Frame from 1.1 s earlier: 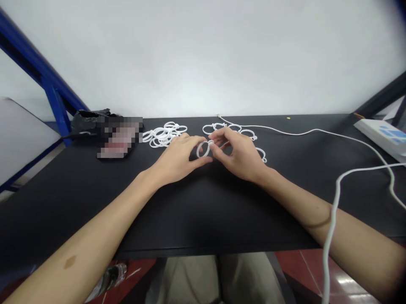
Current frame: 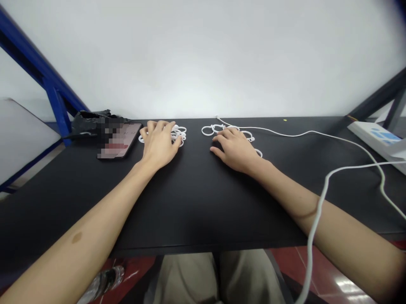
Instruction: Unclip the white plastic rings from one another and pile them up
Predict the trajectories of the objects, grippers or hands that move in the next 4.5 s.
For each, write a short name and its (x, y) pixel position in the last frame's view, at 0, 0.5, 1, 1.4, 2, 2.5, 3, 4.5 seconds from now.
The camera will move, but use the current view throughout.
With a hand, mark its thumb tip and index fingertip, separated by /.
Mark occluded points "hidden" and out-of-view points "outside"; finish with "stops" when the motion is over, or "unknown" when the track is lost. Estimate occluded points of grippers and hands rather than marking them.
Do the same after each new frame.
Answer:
white plastic ring: hidden (221, 144) (213, 144) (203, 142) (203, 145) (203, 146) (202, 146) hidden
white plastic ring: (207, 130) (207, 130) (207, 130) (207, 130) (207, 130) (207, 130) (207, 130) (211, 143)
white plastic ring: (218, 128) (218, 128) (218, 128) (218, 128) (218, 128) (218, 128) (218, 128) (215, 139)
left hand: (182, 136)/(178, 126) (196, 146)/(197, 136) (200, 148)/(206, 135) (204, 150)/(201, 153) (206, 153)/(204, 154) (205, 153)/(206, 154) (204, 152)/(204, 155) (174, 134)/(178, 134)
right hand: (212, 149)/(213, 143) (221, 145)/(218, 143) (209, 143)/(205, 143) (216, 139)/(208, 138) (212, 143)/(209, 142) (212, 143)/(206, 139) (211, 144)/(208, 144) (216, 143)/(216, 142)

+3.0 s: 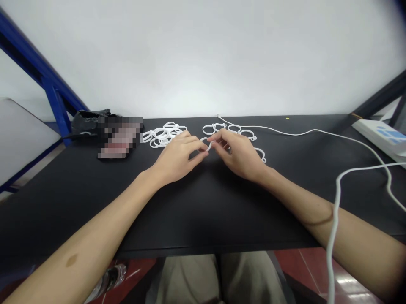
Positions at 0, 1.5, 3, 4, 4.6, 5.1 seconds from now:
white plastic ring: (209, 129) (213, 142) (196, 150) (193, 143) (201, 154) (204, 145)
white plastic ring: (219, 127) (217, 137) (207, 147) (210, 146) stops
left hand: (206, 152)/(206, 154) (175, 133)/(179, 133) (198, 153)/(195, 155) (193, 144)/(195, 146) (205, 149)/(205, 151) (205, 153)/(203, 156)
right hand: (214, 144)/(210, 143) (218, 142)/(218, 141) (215, 152)/(215, 152) (217, 151)/(213, 141) (208, 151)/(206, 147) (212, 145)/(208, 140)

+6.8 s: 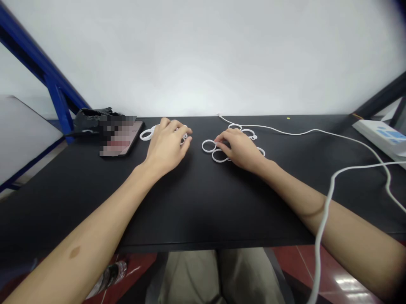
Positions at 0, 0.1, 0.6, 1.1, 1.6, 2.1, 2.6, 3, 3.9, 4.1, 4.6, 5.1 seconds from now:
white plastic ring: (209, 146) (208, 143) (204, 142) (197, 143) (201, 144) (196, 140) (180, 140) hidden hidden hidden hidden hidden
white plastic ring: (220, 155) (220, 155) (220, 155) (220, 155) (220, 155) (220, 155) (220, 154) (220, 153) (213, 141) (208, 137) (207, 142) (205, 141)
left hand: (190, 137)/(192, 134) (197, 141)/(200, 136) (203, 145)/(205, 147) (199, 136)/(201, 139) (206, 144)/(207, 135) (201, 144)/(202, 131) (183, 142)/(185, 131) (202, 149)/(204, 148) (210, 142)/(208, 149) (200, 133)/(201, 137) (200, 143)/(203, 147) (205, 147)/(206, 150)
right hand: (218, 143)/(216, 144) (217, 142)/(215, 142) (212, 142)/(209, 140) (207, 149)/(205, 140) (212, 142)/(206, 141) (208, 147)/(204, 129) (210, 155)/(206, 151) (206, 155)/(203, 139) (204, 151)/(203, 136) (212, 140)/(211, 141) (212, 142)/(207, 138) (214, 139)/(212, 138)

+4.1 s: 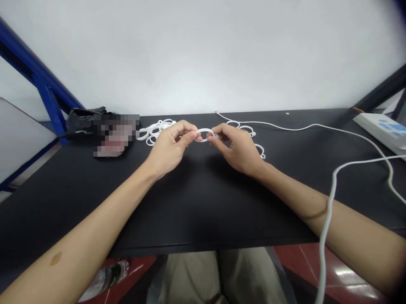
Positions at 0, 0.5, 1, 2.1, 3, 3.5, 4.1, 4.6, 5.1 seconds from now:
white plastic ring: (204, 135) (203, 141) (201, 140) (188, 142) (187, 143) (187, 143) hidden hidden hidden
white plastic ring: hidden hidden hidden hidden hidden (222, 152) (207, 136) (202, 147) (205, 146)
left hand: (197, 131)/(198, 135) (197, 141)/(200, 146) (202, 145)/(203, 149) (189, 146)/(188, 148) (192, 145)/(189, 145) (224, 159)/(225, 157) (202, 134)/(205, 139) (200, 135)/(200, 130) (211, 150)/(211, 136)
right hand: (209, 138)/(209, 139) (209, 140)/(205, 137) (211, 137)/(209, 136) (228, 138)/(224, 135) (218, 136)/(216, 137) (218, 123)/(210, 132) (208, 135)/(201, 132) (200, 145)/(210, 145) (206, 134)/(215, 143)

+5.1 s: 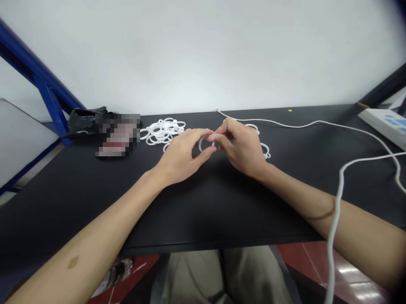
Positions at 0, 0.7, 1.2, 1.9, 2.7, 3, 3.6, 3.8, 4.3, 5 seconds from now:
white plastic ring: (207, 145) (195, 143) (192, 143) hidden hidden hidden hidden hidden hidden hidden
white plastic ring: hidden hidden hidden (214, 150) (206, 144) (207, 143) (206, 144) (205, 146) (200, 149) (198, 149)
left hand: (213, 149)/(213, 135) (198, 146)/(201, 133) (193, 145)/(195, 133) (212, 141)/(211, 150) (215, 151)/(211, 135) (215, 151)/(212, 136) (213, 151)/(212, 138) (212, 153)/(211, 141) (205, 154)/(207, 141) (201, 154)/(204, 140)
right hand: (208, 133)/(216, 141) (226, 139)/(230, 136) (224, 138)/(226, 136) (213, 131)/(210, 135) (209, 136)/(214, 140) (211, 137)/(218, 141) (210, 137)/(214, 141) (212, 135)/(214, 134) (229, 135)/(230, 129) (231, 130)/(231, 131)

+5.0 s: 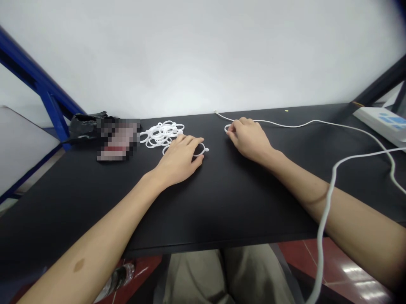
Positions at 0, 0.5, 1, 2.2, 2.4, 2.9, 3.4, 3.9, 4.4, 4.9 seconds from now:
white plastic ring: (230, 128) (219, 134) (204, 143) (200, 142) (198, 142) hidden hidden hidden hidden hidden
white plastic ring: (248, 131) (248, 131) (248, 131) (248, 131) (248, 131) (235, 136) (223, 141) (208, 133) (206, 141) (207, 143)
left hand: (201, 155)/(204, 141) (206, 150)/(209, 127) (207, 148)/(205, 133) (205, 148)/(204, 135) (202, 146)/(204, 132) (199, 149)/(201, 138) (207, 147)/(210, 138) (199, 133)/(199, 135) (213, 147)/(210, 134) (212, 150)/(209, 135)
right hand: (230, 131)/(230, 132) (215, 144)/(204, 149) (211, 142)/(202, 140) (236, 114)/(233, 112) (244, 111)/(244, 110) (235, 133)/(236, 129) (220, 133)/(211, 133) (211, 140)/(203, 135) (213, 136)/(207, 135) (210, 139)/(215, 142)

